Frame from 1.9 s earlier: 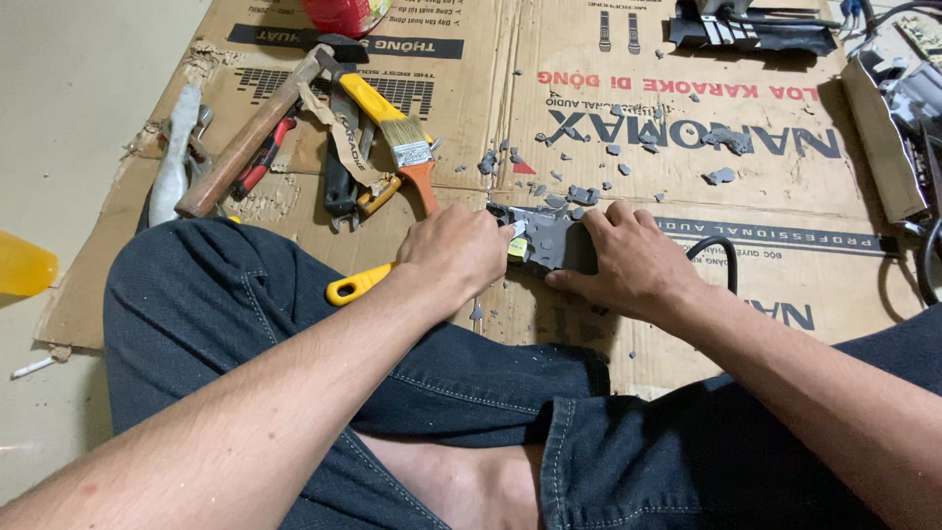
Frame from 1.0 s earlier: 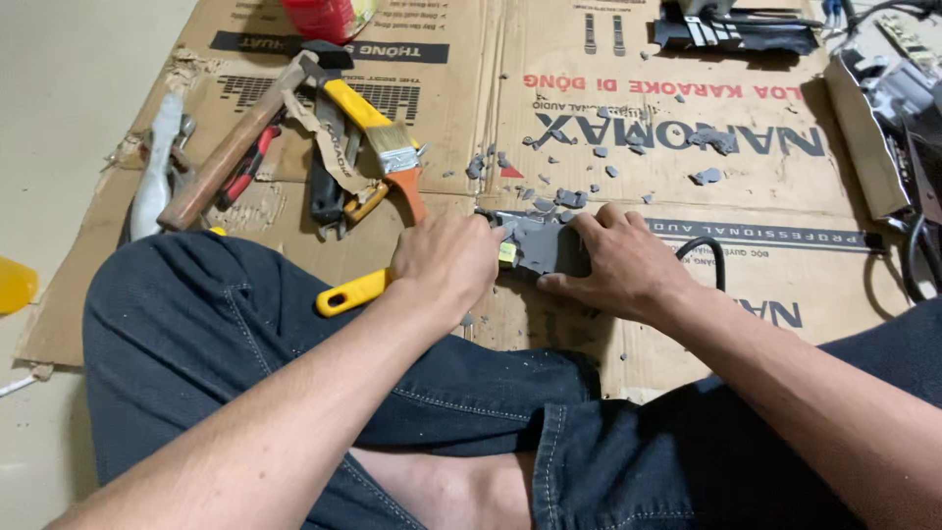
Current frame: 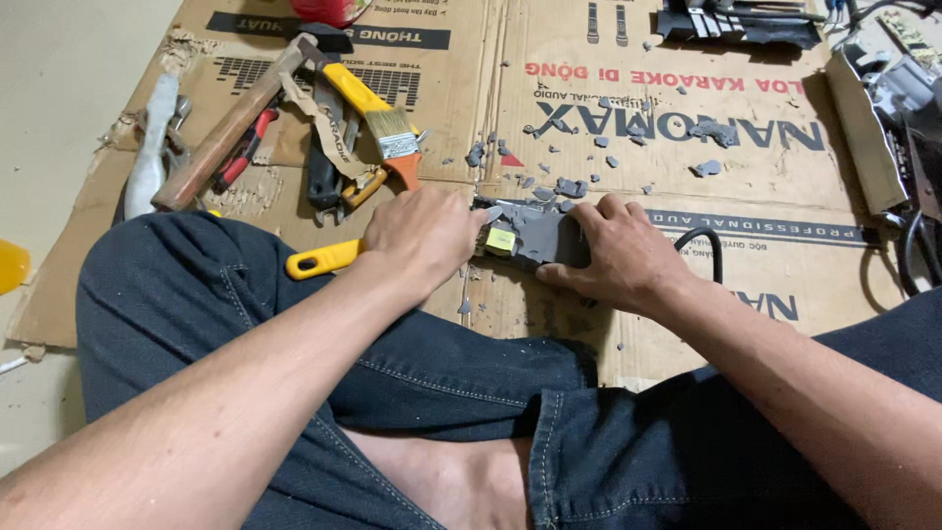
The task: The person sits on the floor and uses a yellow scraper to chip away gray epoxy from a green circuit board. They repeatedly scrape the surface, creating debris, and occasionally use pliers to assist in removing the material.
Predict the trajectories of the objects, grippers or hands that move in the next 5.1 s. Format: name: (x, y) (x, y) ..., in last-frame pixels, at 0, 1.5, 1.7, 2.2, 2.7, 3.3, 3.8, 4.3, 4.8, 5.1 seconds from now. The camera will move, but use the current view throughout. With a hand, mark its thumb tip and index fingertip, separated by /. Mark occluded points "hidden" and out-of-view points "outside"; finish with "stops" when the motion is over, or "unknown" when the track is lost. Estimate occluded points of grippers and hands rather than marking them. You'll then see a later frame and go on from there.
yellow-handled scraper knife: (339, 256) hidden hidden (306, 310) (354, 289) hidden hidden (422, 317) (440, 325) (437, 332)
gray epoxy-covered circuit board with cable: (559, 238) (549, 232) (549, 235) (562, 243) (564, 240) (565, 239) (564, 239) (540, 230) (539, 238) (541, 239)
left hand: (486, 220)/(454, 232) (495, 227)/(479, 258) (491, 228)/(482, 263) (468, 272)/(471, 264) (468, 248)/(462, 265) (504, 244)/(481, 266) (509, 246)/(496, 270) (456, 215)/(469, 235) (477, 235)/(488, 241) (480, 239)/(486, 245)
right hand: (540, 273)/(573, 216) (505, 222)/(535, 218) (508, 220)/(537, 217) (564, 295)/(590, 222) (550, 284)/(587, 224) (551, 288)/(585, 225) (550, 286)/(586, 223) (503, 244)/(538, 214) (508, 217)/(529, 211) (526, 216)/(537, 217)

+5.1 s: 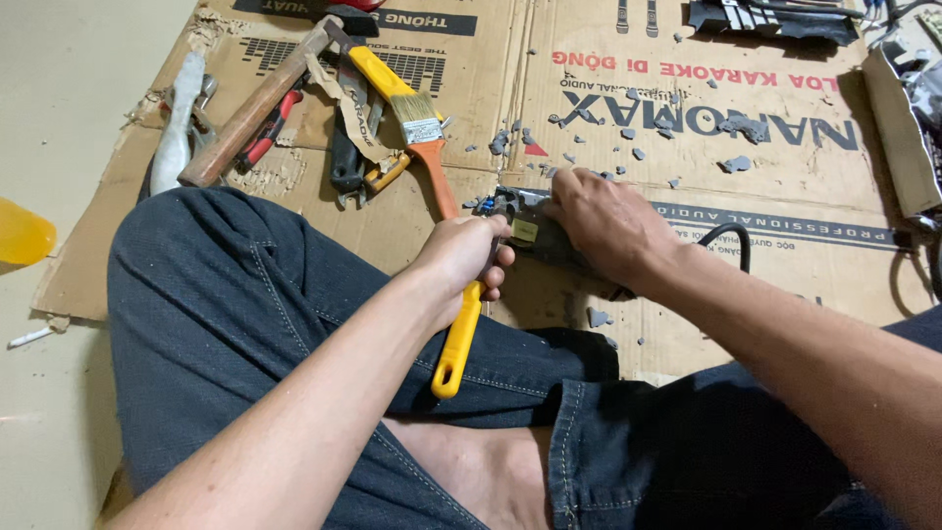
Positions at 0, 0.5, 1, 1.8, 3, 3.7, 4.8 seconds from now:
yellow-handled scraper knife: (467, 314) (466, 248) stops
small orange-handled screwdriver: (391, 171) (388, 170) (385, 169) hidden (497, 193) hidden hidden
torn cardboard strip: (349, 115) (357, 115) (375, 116) (375, 117) (381, 107) stops
left hand: (504, 228)/(509, 233) (431, 195)/(384, 174) (450, 201)/(448, 188) (398, 166)/(375, 166) (492, 189)/(478, 199) (535, 166)/(531, 167) (515, 244)/(498, 257)
right hand: (550, 206)/(560, 208) (568, 258)/(596, 209) (558, 270)/(583, 202) (560, 264)/(587, 202) (565, 278)/(582, 215) (565, 273)/(580, 208) (566, 269)/(580, 198)

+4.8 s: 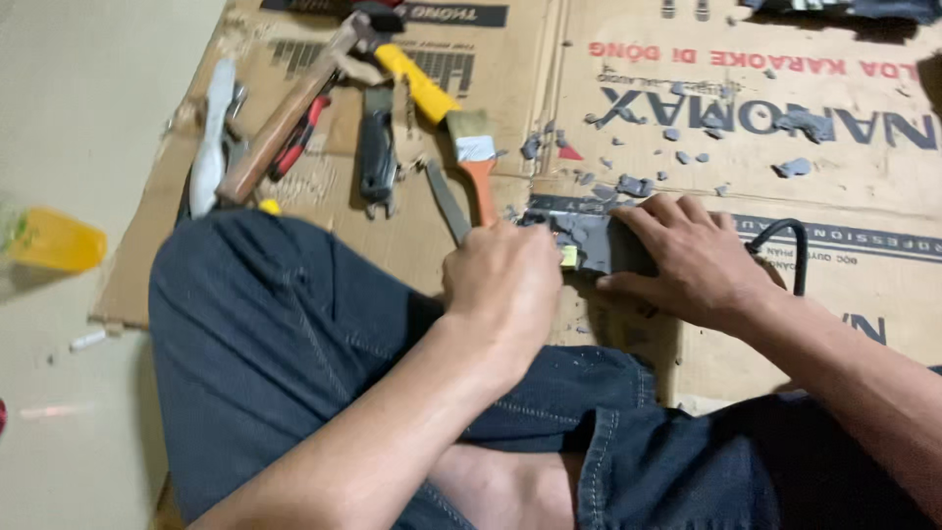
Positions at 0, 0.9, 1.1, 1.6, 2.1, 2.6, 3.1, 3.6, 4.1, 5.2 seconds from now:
gray epoxy-covered circuit board with cable: (615, 246) (623, 244) (627, 241) (626, 241) (617, 242) (619, 237) (621, 233) (620, 227) (631, 238) (607, 257)
small orange-handled screwdriver: hidden (542, 269) (557, 249) (571, 235) hidden hidden hidden hidden hidden hidden
left hand: (547, 270)/(530, 281) (528, 261)/(535, 267) (546, 272)/(551, 267) (547, 247)/(568, 252) (554, 247)/(569, 255) (586, 249)/(587, 256) (575, 256)/(586, 264) (584, 237)/(574, 246) (564, 267)/(585, 265) (573, 278)/(586, 279)
right hand: (603, 288)/(616, 211) (589, 281)/(649, 244) (589, 278)/(643, 243) (592, 282)/(646, 247) (593, 285)/(640, 249) (636, 279)/(628, 269) (598, 279)/(645, 254) (589, 275)/(634, 247) (586, 268)/(629, 244) (566, 291)/(601, 316)

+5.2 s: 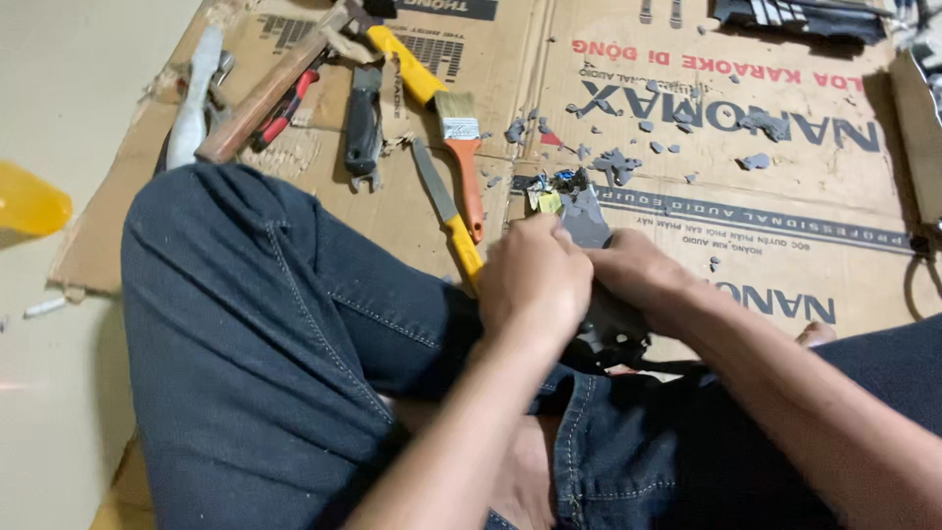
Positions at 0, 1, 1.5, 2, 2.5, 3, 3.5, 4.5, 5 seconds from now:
gray epoxy-covered circuit board with cable: (587, 231) (640, 232) (639, 206) (608, 236) (628, 217) (611, 234) (603, 235) stops
small orange-handled screwdriver: hidden (523, 227) (569, 189) (542, 207) (506, 247) (530, 216) hidden hidden hidden
left hand: (557, 238)/(568, 244) (538, 235)/(528, 224) (561, 210)/(582, 204) (526, 221)/(537, 219) (499, 261)/(514, 253) (514, 229)/(519, 240) (526, 202)/(521, 212) (532, 199)/(516, 203) (522, 232)/(530, 234)
right hand: (547, 259)/(577, 290) (629, 231)/(639, 204) (621, 241)/(652, 211) (579, 265)/(617, 197) (619, 262)/(622, 179) (577, 267)/(609, 204) (561, 257)/(604, 216) stops

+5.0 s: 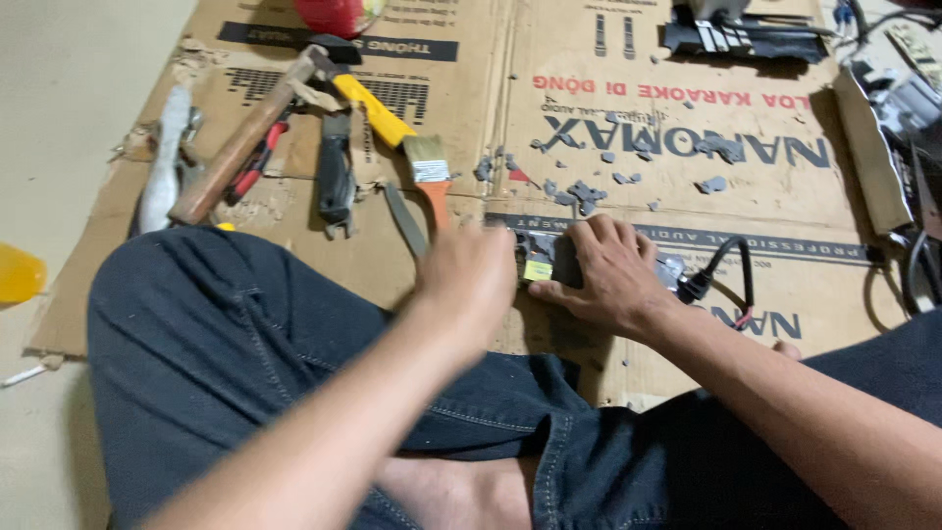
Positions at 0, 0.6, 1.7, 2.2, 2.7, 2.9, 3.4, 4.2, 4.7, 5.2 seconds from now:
gray epoxy-covered circuit board with cable: (568, 262) (572, 264) (569, 262) (567, 262) (570, 261) (584, 250) stops
small orange-handled screwdriver: hidden (497, 231) hidden (483, 251) (487, 260) (425, 212) (414, 230) (399, 256) stops
red and black pliers: (258, 159) (258, 159) (258, 159) (258, 159) (258, 159) (258, 159) (258, 159) (278, 123) (289, 126) (287, 125)
wooden-handled hammer: (252, 128) (252, 128) (252, 128) (252, 128) (252, 128) (252, 128) (252, 128) (238, 115) (237, 116) (248, 124)
left hand: (489, 269)/(498, 268) (485, 245)/(493, 248) (468, 268)/(481, 269) (468, 283)/(477, 296) (473, 283)/(489, 278) (431, 238)/(439, 228) (432, 267)/(413, 251) (290, 176)/(269, 166) (307, 168)/(260, 161) (299, 176)/(268, 150)
right hand: (534, 291)/(568, 244) (530, 290)/(567, 244) (529, 292)/(571, 246) (529, 289)/(571, 245) (532, 289)/(575, 244) (540, 270)/(588, 238) (542, 263)/(597, 233) (546, 269)/(597, 232) stops

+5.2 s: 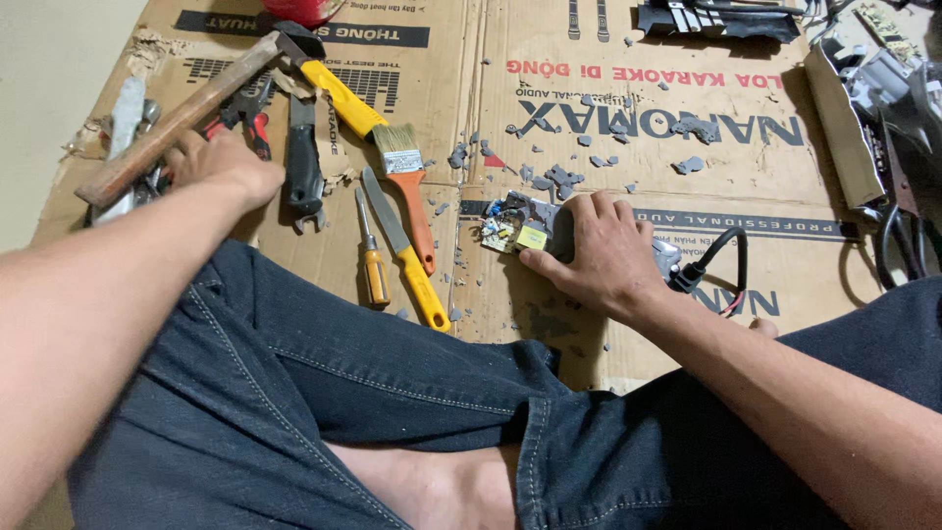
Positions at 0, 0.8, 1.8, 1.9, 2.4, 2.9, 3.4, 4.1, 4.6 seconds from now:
gray epoxy-covered circuit board with cable: (565, 233) (566, 232) (564, 233) (563, 232) (556, 244) (567, 229) (574, 221) (580, 209) (569, 216)
red and black pliers: (246, 118) (270, 148) (272, 160) (272, 142) (406, 190) (442, 216) (449, 223) (441, 232) (427, 258)
left hand: (263, 171)/(229, 146) (294, 185)/(241, 168) (278, 174)/(235, 166) (267, 160)/(239, 167) (349, 230)/(375, 197) (422, 259)/(415, 248) (437, 264)/(422, 233) (447, 246)/(436, 275) (449, 247)/(451, 270)
right hand: (522, 254)/(568, 215) (524, 254)/(568, 214) (520, 258)/(564, 213) (520, 260)/(563, 212) (525, 280)/(551, 221) (534, 257)/(565, 209) (542, 251)/(574, 204) (549, 239)/(577, 191) (532, 245)/(563, 194)

